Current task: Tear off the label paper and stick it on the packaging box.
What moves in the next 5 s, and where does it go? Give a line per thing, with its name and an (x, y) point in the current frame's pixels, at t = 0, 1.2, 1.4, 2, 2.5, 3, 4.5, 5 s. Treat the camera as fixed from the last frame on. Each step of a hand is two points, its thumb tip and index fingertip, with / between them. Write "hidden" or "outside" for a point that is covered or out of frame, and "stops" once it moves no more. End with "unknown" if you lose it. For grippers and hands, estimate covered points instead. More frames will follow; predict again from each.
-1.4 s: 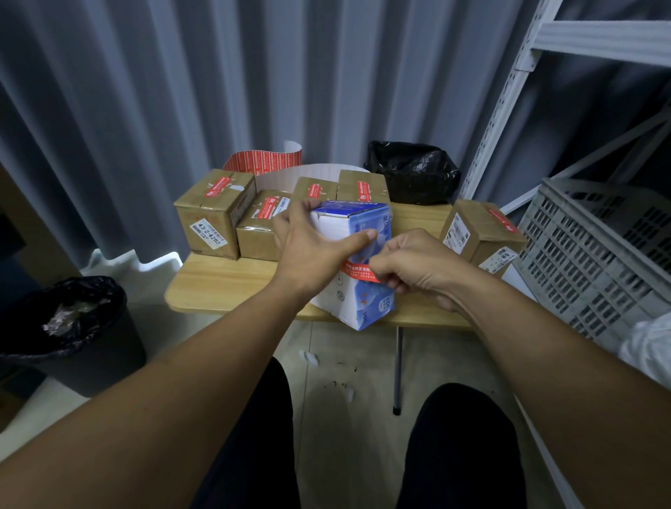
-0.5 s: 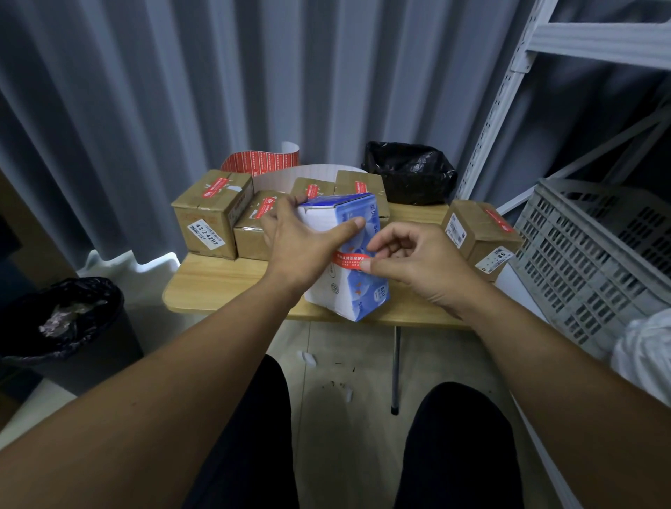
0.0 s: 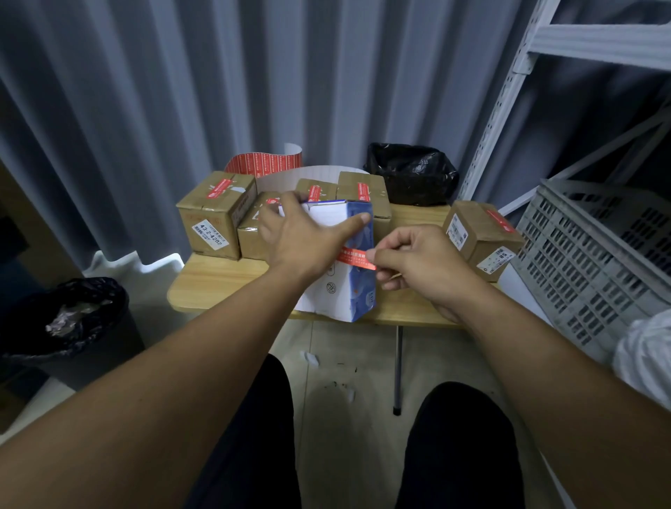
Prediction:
blue and white packaging box: (335, 262) (350, 277) (349, 279) (347, 279) (345, 279) (341, 284) (349, 296) (357, 278)
red label sticker: (356, 258) (381, 264) (380, 267) (377, 266) (370, 265) (379, 248) (423, 231) (403, 222)
left hand: (364, 211)/(307, 195) (358, 217)/(342, 215) (352, 219)/(338, 218) (350, 219)/(336, 218) (348, 219)/(335, 221) (355, 225)/(340, 226) (339, 276)/(317, 271) (337, 251)/(318, 240)
right hand: (367, 254)/(373, 256) (395, 256)/(399, 257) (395, 260)/(398, 262) (389, 261)/(393, 263) (385, 263)/(394, 267) (401, 246)/(411, 247) (382, 271)/(436, 237) (407, 239)/(419, 230)

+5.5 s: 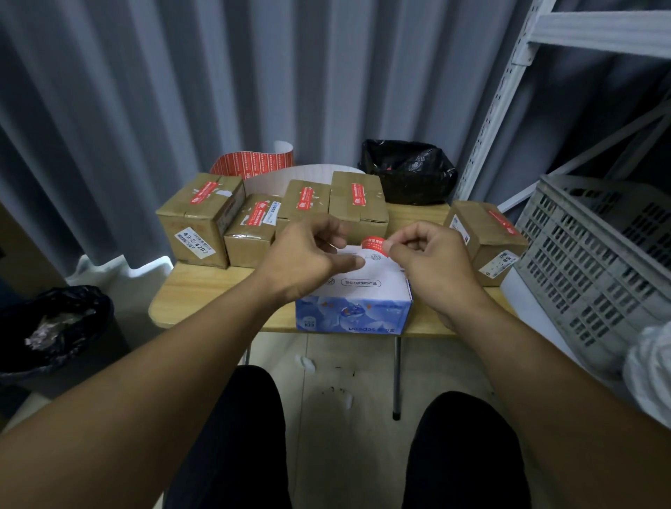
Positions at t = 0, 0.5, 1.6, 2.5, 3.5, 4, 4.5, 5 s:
red label sticker: (375, 245) (356, 251) (354, 267) (352, 270) (348, 270) (349, 272) (356, 270) (355, 269)
left hand: (361, 258)/(349, 238) (338, 245)/(335, 252) (331, 256)/(332, 266) (332, 257)/(331, 265) (336, 263)/(333, 269) stops
right hand: (384, 244)/(387, 246) (374, 254)/(379, 251) (366, 264)/(377, 266) (367, 264)/(380, 270) (343, 264)/(375, 266) (350, 270)/(378, 258) (388, 259)/(392, 257) (340, 260)/(393, 254)

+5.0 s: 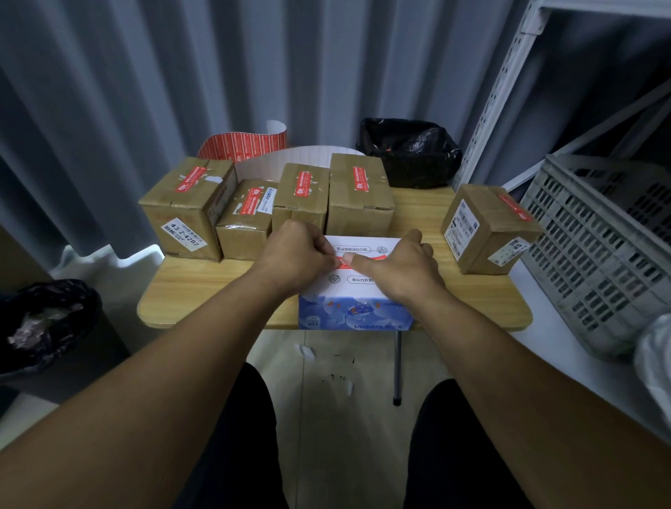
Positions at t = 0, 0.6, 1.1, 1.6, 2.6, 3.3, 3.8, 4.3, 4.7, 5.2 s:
blue and white packaging box: (356, 285) (358, 285) (354, 284) (350, 284) (353, 286) (356, 284) (358, 285) (358, 284) (365, 280) (374, 277)
red label sticker: (360, 260) (359, 264) (349, 262) (336, 260) hidden (350, 262) (358, 263) (360, 262) (365, 263) (373, 311)
left hand: (338, 257)/(335, 260) (339, 256)/(336, 259) (326, 250)/(332, 250) (303, 256)/(320, 241) (306, 257)/(317, 242) (319, 249)/(323, 244) (325, 250)/(315, 237) (327, 246)/(304, 241) (312, 224)/(314, 247) (309, 215)/(307, 238)
right hand: (344, 252)/(399, 242) (376, 251)/(394, 239) (361, 246)/(401, 242) (331, 250)/(399, 238) (326, 258)/(395, 238) (362, 245)/(397, 241) (381, 247)/(391, 259) (383, 245)/(394, 259) (406, 239)/(399, 257) (432, 210)/(446, 244)

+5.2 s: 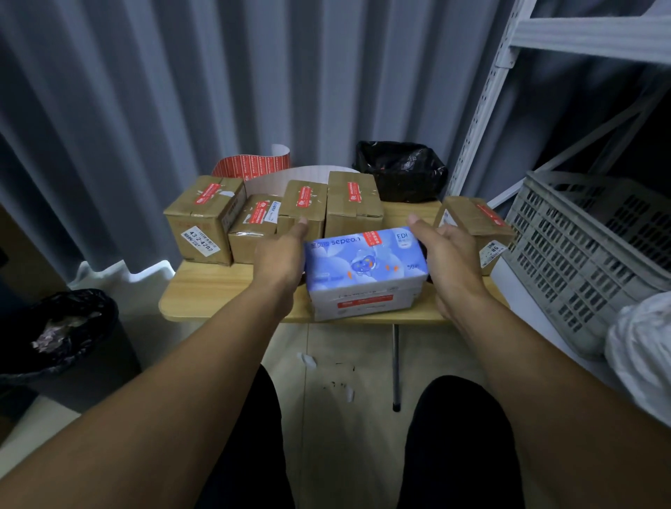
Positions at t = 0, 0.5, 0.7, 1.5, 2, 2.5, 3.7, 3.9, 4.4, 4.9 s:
blue and white packaging box: (365, 272) (360, 282) (359, 282) (367, 289) stops
red label sticker: (372, 238) (370, 281) (370, 281) (384, 279) (386, 278) stops
left hand: (309, 220)/(308, 240) (318, 272)/(310, 259) (322, 272)/(309, 245) (367, 278)/(342, 257) (372, 278)/(359, 246) (371, 278)/(359, 247) (370, 279)/(357, 247) (369, 279)/(357, 247) (371, 278)/(357, 246) (387, 294)/(359, 247)
right hand: (412, 213)/(426, 242) (403, 269)/(407, 259) (402, 273)/(402, 262) (411, 281)/(410, 284) (405, 285)/(398, 296) (401, 295)/(395, 303) (413, 284)/(401, 295) (399, 282)/(394, 292) (405, 280)/(408, 281) (405, 284)/(407, 286)

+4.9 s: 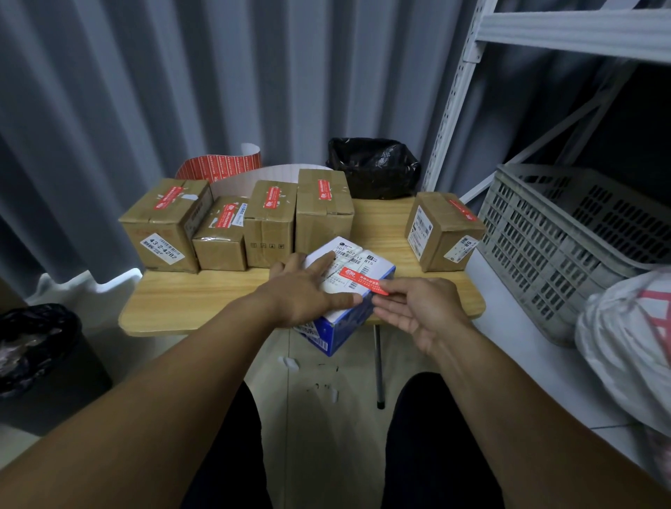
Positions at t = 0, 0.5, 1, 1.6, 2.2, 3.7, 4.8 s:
blue and white packaging box: (342, 293) (342, 293) (342, 293) (341, 294) (340, 295) (328, 283) (328, 283)
red label sticker: (364, 281) (364, 280) (364, 279) (364, 275) (364, 275) (357, 247) (328, 258)
left hand: (359, 296)/(331, 248) (358, 295)/(331, 248) (358, 297)/(330, 249) (357, 295)/(331, 248) (357, 296)/(331, 248) (342, 223)/(335, 231) (307, 250)/(303, 254)
right hand: (378, 285)/(381, 286) (378, 281)/(380, 281) (380, 277)/(383, 278) (378, 271)/(381, 272) (379, 267)/(381, 269) (369, 246)/(374, 248) (338, 249)/(353, 259)

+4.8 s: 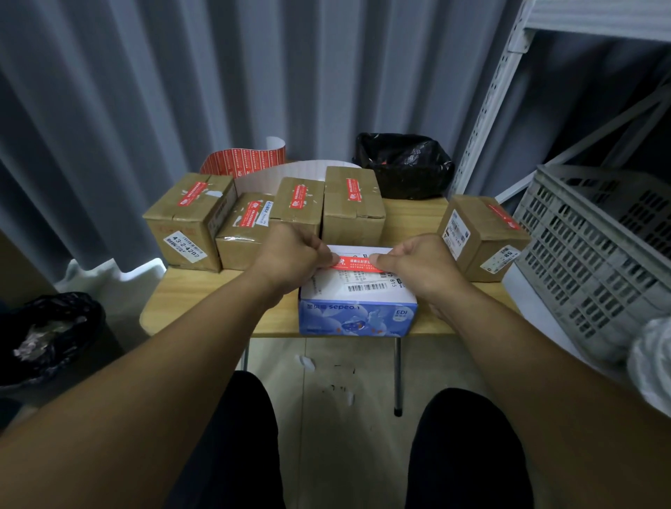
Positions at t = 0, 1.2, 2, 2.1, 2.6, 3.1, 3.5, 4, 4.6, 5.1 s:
right hand: (368, 256)/(383, 268) (360, 252)/(404, 257) (364, 247)/(380, 267) (347, 249)/(385, 263) (359, 254)/(390, 259) (382, 251)/(390, 261) (379, 253)/(389, 268) (377, 269)/(377, 276) (350, 254)/(394, 246) (354, 251)/(395, 248)

